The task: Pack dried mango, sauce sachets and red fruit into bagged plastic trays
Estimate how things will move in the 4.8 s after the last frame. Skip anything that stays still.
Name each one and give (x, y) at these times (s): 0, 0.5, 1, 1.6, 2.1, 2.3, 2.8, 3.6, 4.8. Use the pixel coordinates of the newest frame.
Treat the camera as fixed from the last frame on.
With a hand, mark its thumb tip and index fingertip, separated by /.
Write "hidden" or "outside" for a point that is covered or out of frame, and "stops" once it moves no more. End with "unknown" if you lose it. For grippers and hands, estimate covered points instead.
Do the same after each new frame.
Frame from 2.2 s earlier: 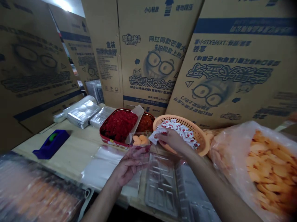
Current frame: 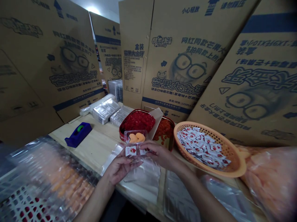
clear plastic compartment tray: (138, 150) (129, 149) (131, 146) (130, 146) (131, 146) (130, 146) (130, 146) (121, 143) (125, 143)
white sauce sachet: (131, 150) (122, 148) (124, 145) (124, 145) (124, 145) (124, 145) (124, 145) (114, 142) (120, 142)
white sauce sachet: (144, 150) (135, 146) (135, 143) (135, 143) (135, 143) (135, 143) (131, 141) (125, 139) (129, 140)
orange-red candied fruit piece: hidden hidden hidden (143, 151) (140, 154) (140, 153) (136, 152) (130, 150) hidden
orange-red candied fruit piece: hidden hidden hidden hidden hidden hidden (125, 160) (114, 155) (120, 155)
left hand: (132, 162)/(133, 143) (123, 157)/(122, 140) (126, 152)/(125, 139) (126, 152)/(127, 140) (126, 152)/(127, 139) (126, 151)/(127, 139) (123, 143)/(128, 143) (112, 142)/(114, 137) (118, 142)/(122, 137)
right hand: (145, 154)/(138, 151) (158, 140)/(156, 134) unknown

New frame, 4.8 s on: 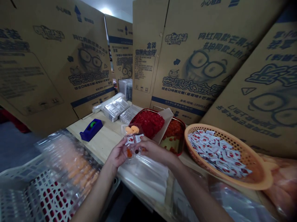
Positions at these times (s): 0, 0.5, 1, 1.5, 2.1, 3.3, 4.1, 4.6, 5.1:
clear plastic compartment tray: (134, 141) (142, 147) (146, 152) (146, 154) (151, 157) (188, 170) (198, 183) (183, 180) (189, 185)
white sauce sachet: (130, 140) (136, 145) (140, 150) (140, 152) (145, 154) (181, 159) (191, 168) (177, 166) (181, 171)
white sauce sachet: (139, 138) (147, 143) (152, 149) (153, 151) (157, 154) (197, 172) (211, 184) (195, 180) (200, 186)
orange-red candied fruit piece: hidden (151, 157) (156, 164) (156, 167) (162, 170) (194, 194) (208, 214) (193, 209) (196, 212)
orange-red candied fruit piece: (129, 152) (134, 158) (138, 164) (138, 167) (144, 168) (170, 170) (179, 184) (166, 182) (169, 183)
dark red fruit piece: hidden (142, 158) (146, 164) (147, 167) (152, 169) (180, 181) (191, 197) (178, 194) (180, 195)
clear plastic tray lid: (188, 197) (188, 197) (188, 197) (193, 201) (155, 163) (192, 176) (210, 192) (194, 190) (198, 195)
clear plastic bag: (145, 174) (145, 174) (145, 174) (145, 174) (145, 174) (145, 174) (165, 171) (158, 202) (162, 178)
left hand: (128, 139)/(131, 135) (133, 143)/(139, 141) (138, 149)/(144, 149) (139, 151)/(144, 149) (142, 147)/(151, 148) (154, 157)/(154, 150) (161, 152)/(156, 152) (159, 161)/(162, 162) (155, 160)/(152, 163)

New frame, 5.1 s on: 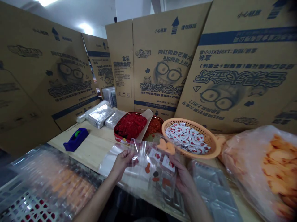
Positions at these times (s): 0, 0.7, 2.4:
clear plastic compartment tray: (161, 165) (158, 128) (146, 148)
white sauce sachet: (156, 155) (157, 121) (143, 142)
white sauce sachet: (169, 163) (166, 130) (155, 146)
orange-red candied fruit piece: (167, 183) (155, 143) (153, 164)
orange-red candied fruit piece: (148, 168) (145, 127) (137, 156)
dark red fruit piece: (156, 175) (150, 133) (144, 159)
clear plastic tray lid: (161, 165) (158, 128) (146, 148)
clear plastic bag: (139, 163) (136, 176) (138, 185)
left hand: (135, 151)/(134, 155) (144, 167)/(139, 162) (137, 153)/(139, 152)
right hand: (169, 157)/(168, 153) (169, 126)/(168, 123) (156, 141)/(154, 138)

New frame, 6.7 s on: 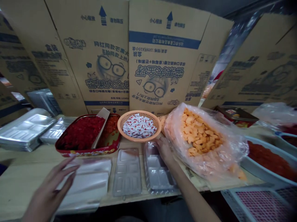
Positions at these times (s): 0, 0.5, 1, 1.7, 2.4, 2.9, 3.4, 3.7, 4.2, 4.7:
clear plastic compartment tray: (160, 168) (164, 167) (153, 162) (164, 169) (153, 161) (149, 160) (138, 166) (123, 169) (91, 171) (71, 175)
dried mango slice: hidden hidden hidden (163, 146) (149, 148) (146, 147) (134, 148) (117, 151) (84, 157) (58, 163)
dried mango slice: hidden hidden hidden hidden hidden hidden (141, 140) (124, 148) (94, 152) (70, 156)
left hand: (85, 175)/(90, 167) (156, 162)/(152, 152) (153, 160)/(147, 154) (159, 162)/(156, 152) (149, 160)/(143, 150) (145, 159)/(140, 150) (135, 165)/(131, 151) (118, 169)/(116, 155) (84, 175)/(85, 161) (57, 181)/(58, 169)
right hand: (155, 142)/(153, 143) (161, 139)/(158, 137) (188, 128)/(189, 126) (168, 142)/(165, 140) (184, 118)/(184, 120) (192, 119)/(191, 122) (144, 147)/(140, 147) (128, 151)/(121, 147) (113, 137)/(110, 139) (109, 134)/(106, 135)

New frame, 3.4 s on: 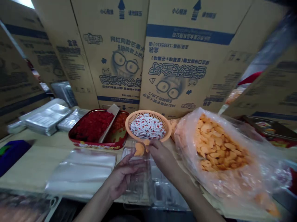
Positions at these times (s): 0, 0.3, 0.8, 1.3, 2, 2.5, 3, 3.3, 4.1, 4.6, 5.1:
clear plastic compartment tray: (141, 170) (130, 170) (102, 167) (86, 168) (82, 167) (76, 167) (77, 162) (76, 160) (72, 166) (79, 162) (88, 158)
dried mango slice: (139, 149) (121, 149) (90, 149) (68, 151) (60, 152) (55, 153) (52, 151) (51, 151) (46, 153) (54, 150) (66, 146)
dried mango slice: (147, 143) (129, 148) (99, 146) (78, 146) (70, 147) (66, 147) (63, 145) (62, 146) (58, 147) (65, 145) (76, 141)
orange-red candied fruit piece: hidden hidden hidden hidden (85, 167) (82, 165) (80, 162) (79, 163) (77, 164) (82, 163) (92, 160)
orange-red candied fruit piece: hidden hidden hidden hidden hidden hidden hidden (55, 171) (57, 179) (64, 178) (76, 173)
left hand: (138, 168)/(136, 152) (120, 169)/(120, 153) (88, 168)/(91, 154) (65, 167)/(67, 156) (61, 167)/(61, 157) (58, 167)/(58, 156) (57, 166)/(54, 156) (53, 161)/(54, 156) (49, 164)/(50, 158) (56, 162)/(57, 156) (68, 157)/(68, 151)
right hand: (149, 151)/(145, 150) (133, 151)/(126, 146) (119, 134)/(116, 135) (116, 130)/(113, 130) (100, 143)/(94, 145) (117, 137)/(116, 138) (110, 136)/(108, 139) (59, 171)/(49, 176) (84, 135)/(83, 136) (117, 136)/(117, 137) (100, 144)/(99, 144)

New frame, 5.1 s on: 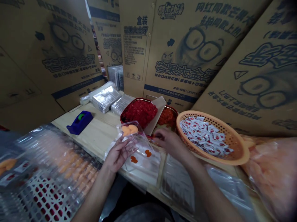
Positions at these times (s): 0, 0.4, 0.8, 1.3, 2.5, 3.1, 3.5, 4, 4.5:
clear plastic compartment tray: (135, 145) (142, 150) (147, 152) (172, 151) (181, 155) (150, 148) (148, 149) (147, 150) (150, 154)
dried mango slice: (126, 131) (133, 134) (138, 135) (163, 133) (173, 135) (145, 132) (142, 134) (140, 134) hidden
dried mango slice: (133, 129) (141, 133) (146, 134) (172, 133) (182, 137) (153, 132) (150, 133) (149, 134) hidden
orange-red candied fruit piece: (148, 153) (155, 161) (160, 163) (186, 166) (194, 175) (162, 162) (160, 166) (158, 165) (161, 167)
orange-red candied fruit piece: (134, 160) (139, 165) (143, 167) (167, 165) (173, 170) (145, 164) (142, 167) (141, 166) (147, 168)
dark red fruit piece: hidden (147, 160) (151, 161) (176, 162) (184, 170) (154, 160) (151, 163) (150, 162) (155, 165)
white sauce sachet: hidden hidden hidden hidden (171, 150) (142, 145) (140, 147) (139, 147) (144, 149)
white sauce sachet: hidden hidden hidden hidden (189, 152) (158, 143) (156, 145) (155, 145) hidden
clear plastic tray lid: (179, 182) (179, 182) (179, 182) (179, 182) (179, 182) (179, 182) (179, 178) (195, 186) (151, 156)
left hand: (128, 142)/(126, 135) (134, 146)/(134, 140) (137, 147)/(138, 140) (163, 145)/(164, 138) (167, 140)/(177, 143) (139, 140)/(145, 137) (136, 141)/(143, 138) (135, 141)/(143, 140) (140, 142)/(146, 140)
right hand: (156, 140)/(154, 139) (161, 150)/(158, 147) (196, 142)/(195, 138) (206, 141)/(202, 140) (189, 146)/(184, 147) (181, 153)/(178, 144) (177, 153)/(174, 148) (190, 145)/(184, 152) (138, 126)/(139, 127)

